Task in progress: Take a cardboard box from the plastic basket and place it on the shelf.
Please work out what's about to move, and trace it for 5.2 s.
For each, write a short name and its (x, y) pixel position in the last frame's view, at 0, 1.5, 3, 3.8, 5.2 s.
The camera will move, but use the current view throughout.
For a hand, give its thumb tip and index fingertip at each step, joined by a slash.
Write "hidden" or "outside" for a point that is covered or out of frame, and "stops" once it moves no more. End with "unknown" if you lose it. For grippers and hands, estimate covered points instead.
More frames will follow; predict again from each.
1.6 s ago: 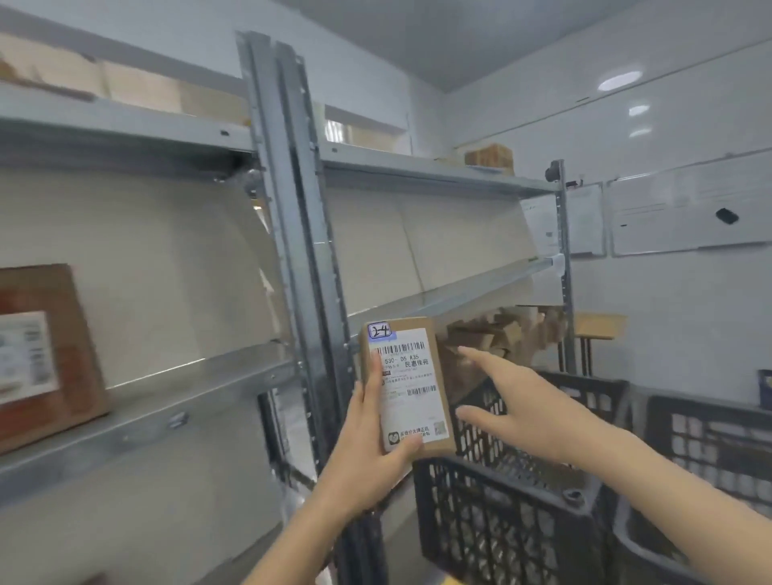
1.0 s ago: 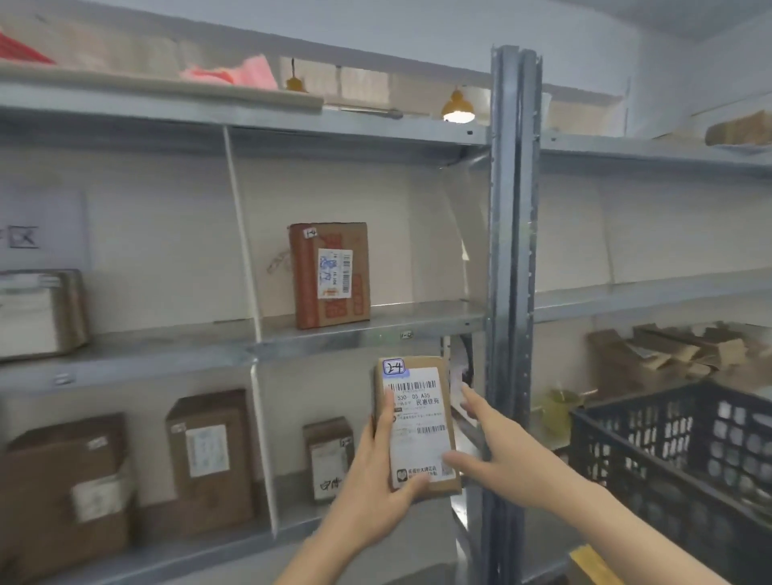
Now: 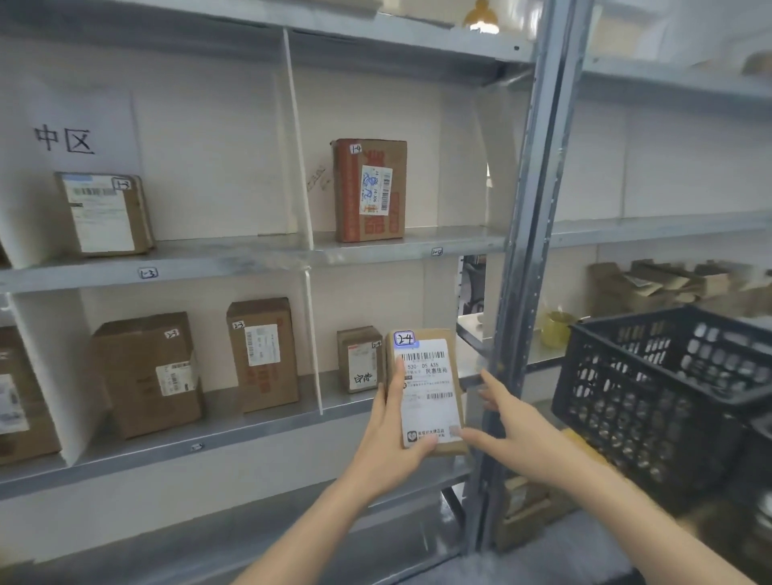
small upright cardboard box with white label marked 2-4: (425, 392) (431, 335) (426, 343) stops
left hand: (435, 433)/(402, 355) (439, 357)/(412, 327) (469, 324)/(453, 297) outside outside
right hand: (453, 430)/(480, 359) (446, 349)/(441, 329) (495, 322)/(496, 298) outside outside

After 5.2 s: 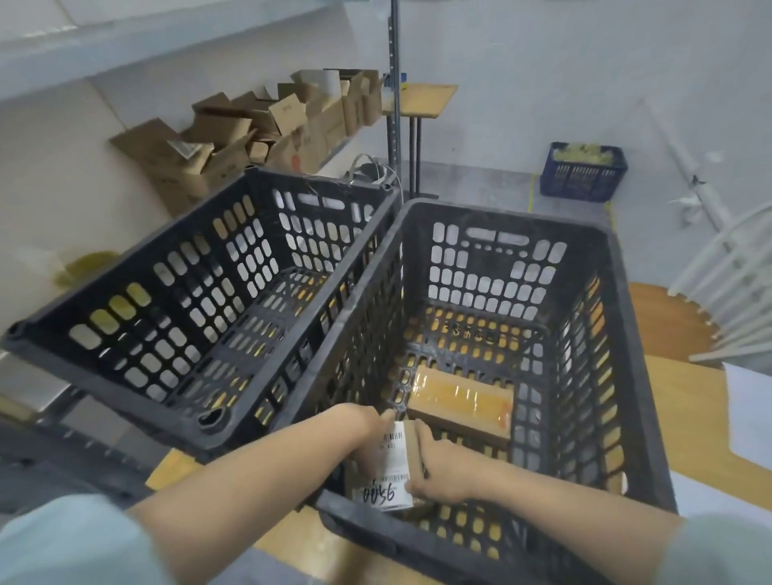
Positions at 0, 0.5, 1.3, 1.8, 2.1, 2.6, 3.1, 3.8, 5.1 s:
small square cardboard box with white label marked 1-4 and handwritten digits: (393, 466) (398, 455) (436, 338) (442, 328) (441, 326) (426, 304) (258, 261) hidden hidden
left hand: (369, 477)/(390, 415) (383, 470)/(404, 397) (434, 368)/(416, 300) (448, 363)/(413, 284) (450, 357)/(409, 280) (420, 330)/(385, 253) (265, 297)/(128, 191) unknown
right hand: (405, 486)/(412, 413) (413, 488)/(418, 415) (419, 373)/(461, 316) (430, 364)/(462, 306) (425, 359)/(463, 298) (432, 328)/(449, 264) (290, 291)/(294, 158) unknown

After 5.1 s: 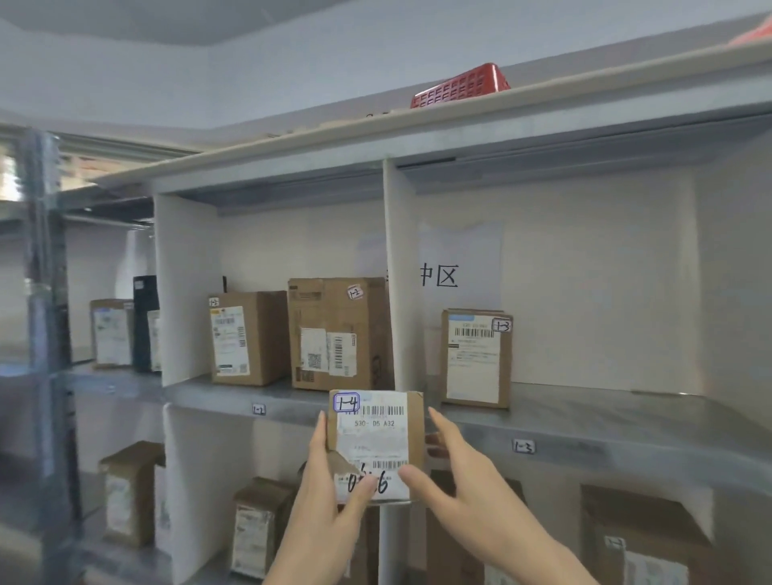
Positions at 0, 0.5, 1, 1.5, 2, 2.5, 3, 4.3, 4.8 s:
small square cardboard box with white label marked 1-4 and handwritten digits: (375, 445) (596, 482) outside outside outside outside outside hidden hidden
left hand: (374, 472)/(322, 403) (590, 521)/(521, 411) outside outside outside outside outside unknown
right hand: (398, 465)/(426, 395) (648, 528)/(706, 443) unknown

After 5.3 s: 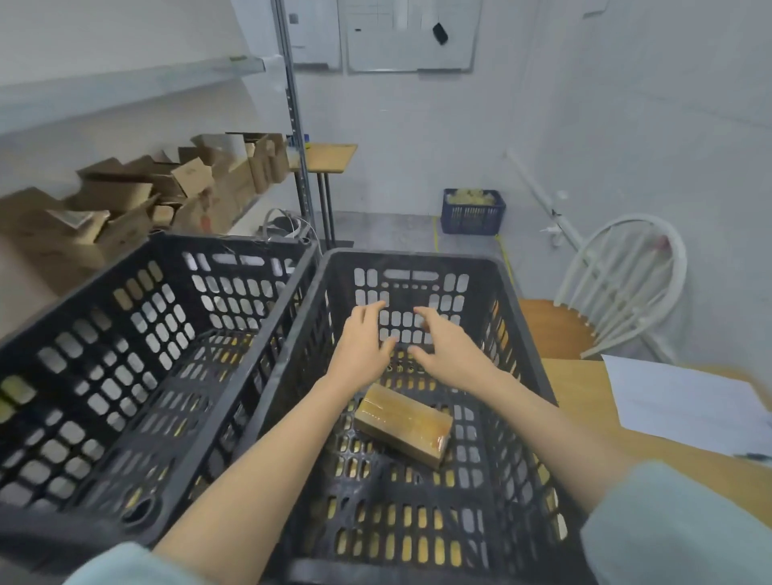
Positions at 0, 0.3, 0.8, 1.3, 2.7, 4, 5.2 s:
oblong yellow-taped cardboard box with label marked 1-3: (403, 423) (403, 423) (406, 422) (385, 379) (385, 332) (389, 308) hidden
left hand: (396, 333)/(383, 300) (393, 380)/(382, 347) (388, 431)/(365, 398) (393, 361)/(345, 347) (395, 329)/(376, 296) (390, 323)/(365, 273) unknown
right hand: (407, 346)/(415, 304) (412, 385)/(418, 355) (427, 435)/(440, 405) (404, 391)/(413, 369) (397, 334)/(401, 317) (401, 319)/(427, 272) unknown

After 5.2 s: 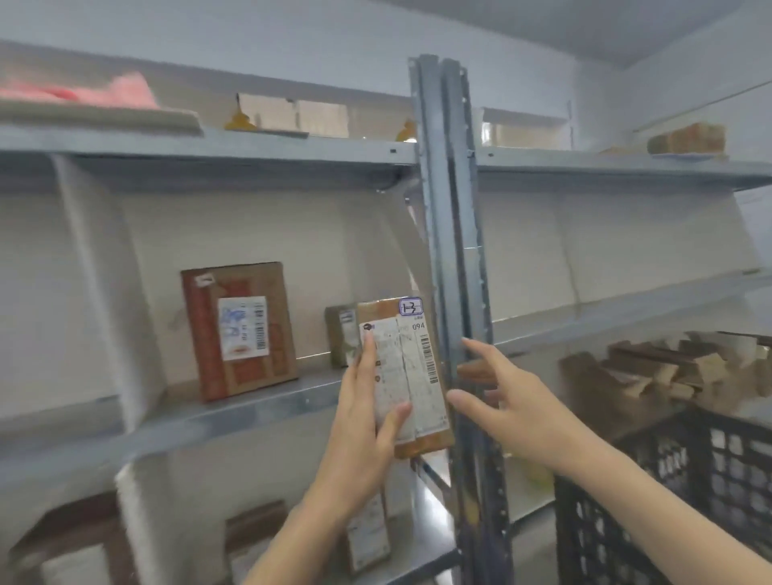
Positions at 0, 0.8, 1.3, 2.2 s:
oblong yellow-taped cardboard box with label marked 1-3: (404, 376) outside outside outside
left hand: (403, 397)/(371, 328) outside outside outside
right hand: (444, 388)/(457, 328) outside/(8, 395) outside outside/(34, 347)

